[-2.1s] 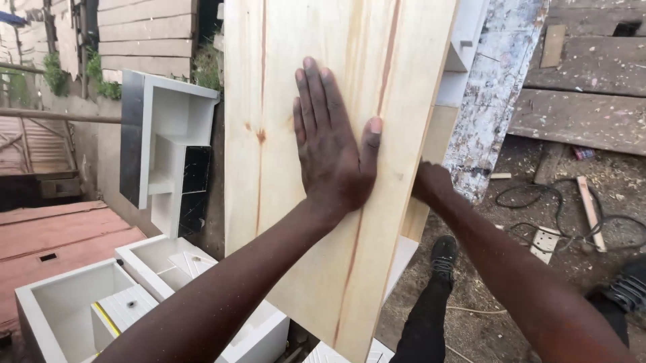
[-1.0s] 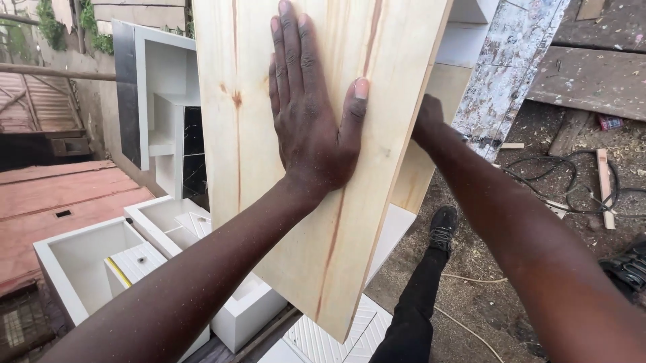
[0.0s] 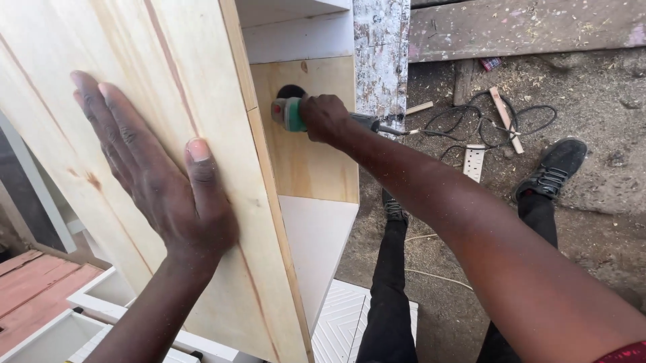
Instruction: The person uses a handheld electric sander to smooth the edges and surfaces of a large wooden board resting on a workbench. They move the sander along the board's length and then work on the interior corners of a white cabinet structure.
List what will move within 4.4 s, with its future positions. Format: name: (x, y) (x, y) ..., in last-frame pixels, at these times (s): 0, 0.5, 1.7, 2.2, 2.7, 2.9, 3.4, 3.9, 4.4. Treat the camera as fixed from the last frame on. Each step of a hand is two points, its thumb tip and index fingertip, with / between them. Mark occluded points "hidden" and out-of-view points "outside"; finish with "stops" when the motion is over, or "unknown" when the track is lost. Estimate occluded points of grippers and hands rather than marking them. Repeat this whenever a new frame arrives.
green and black corded electric sander: (317, 115) (354, 81) (279, 78) (279, 77) (312, 81) (315, 73) (356, 69) (360, 78) (351, 90)
left hand: (188, 141)/(100, 85) (186, 132)/(95, 73) (190, 127)/(102, 66) (197, 130)/(109, 71) (186, 130)/(97, 71) (181, 128)/(97, 71) (183, 132)/(95, 77) stops
right hand: (314, 132)/(309, 104) (356, 100)/(353, 70) (273, 94)/(271, 69) (274, 97)/(270, 70) (308, 98)/(306, 69) (315, 92)/(315, 61) (359, 90)/(356, 62) (364, 99)/(365, 67) (355, 110)/(355, 80)

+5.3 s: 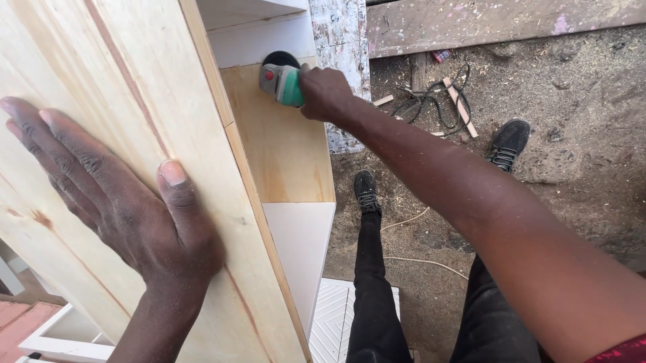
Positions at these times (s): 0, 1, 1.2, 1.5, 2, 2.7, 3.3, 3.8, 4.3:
green and black corded electric sander: (304, 89) (289, 96) (286, 99) (277, 82) (303, 83) (319, 82) (318, 85) (300, 74) (280, 88)
right hand: (308, 109)/(306, 77) (267, 94)/(268, 96) (269, 103)/(263, 80) (277, 99)/(276, 73) (304, 102)/(303, 71) (324, 103)/(324, 73) (325, 107)/(322, 73) (305, 92)/(304, 65) (284, 99)/(278, 73)

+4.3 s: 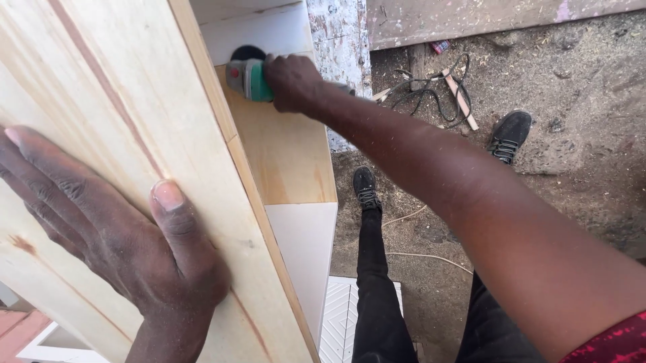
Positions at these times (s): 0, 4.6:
green and black corded electric sander: (276, 82) (339, 105)
left hand: (152, 182)/(12, 137) (167, 173)/(164, 172)
right hand: (280, 93)/(273, 66) (342, 120)/(334, 82)

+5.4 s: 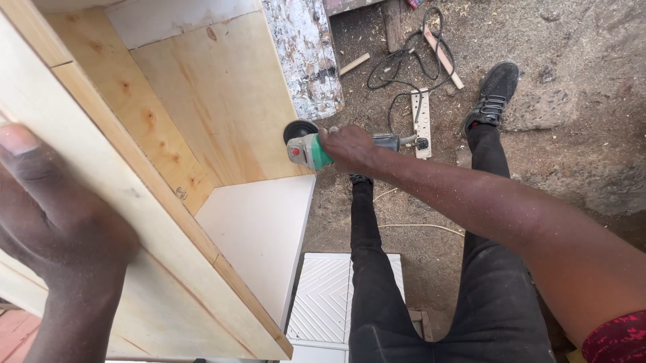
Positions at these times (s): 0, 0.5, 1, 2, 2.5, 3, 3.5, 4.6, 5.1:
green and black corded electric sander: (336, 148) (321, 144) (377, 188) (336, 195) (336, 190) (332, 180) (322, 146) (306, 55) (316, 85)
left hand: (3, 140)/(29, 107) (2, 138)/(27, 100) outside/(38, 138) (7, 144)/outside (7, 139)/outside unknown
right hand: (343, 154)/(326, 132) (321, 163)/(322, 134) (359, 183)/(361, 176) (322, 186)/(324, 190) (321, 180)/(324, 182) (317, 171)/(320, 170) (308, 137)/(312, 138) (286, 40)/(288, 47) (295, 75)/(299, 77)

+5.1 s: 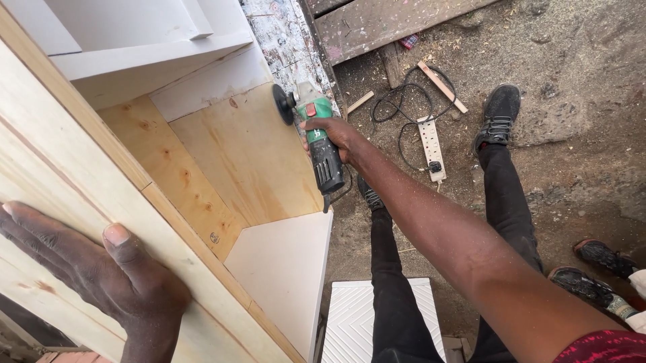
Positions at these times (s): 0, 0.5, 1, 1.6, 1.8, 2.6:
green and black corded electric sander: (320, 134) (309, 112) (331, 165) (346, 205) (351, 217) (367, 243)
left hand: (107, 229)/(11, 213) (107, 233)/(20, 218) (105, 233)/(15, 217) (103, 235)/(22, 216) (105, 239)/(33, 216) unknown
right hand: (301, 129)/(305, 128) (291, 109)/(294, 107) (315, 160)/(318, 159) (331, 199)/(334, 200) (337, 210)/(339, 213) (352, 238)/(355, 240)

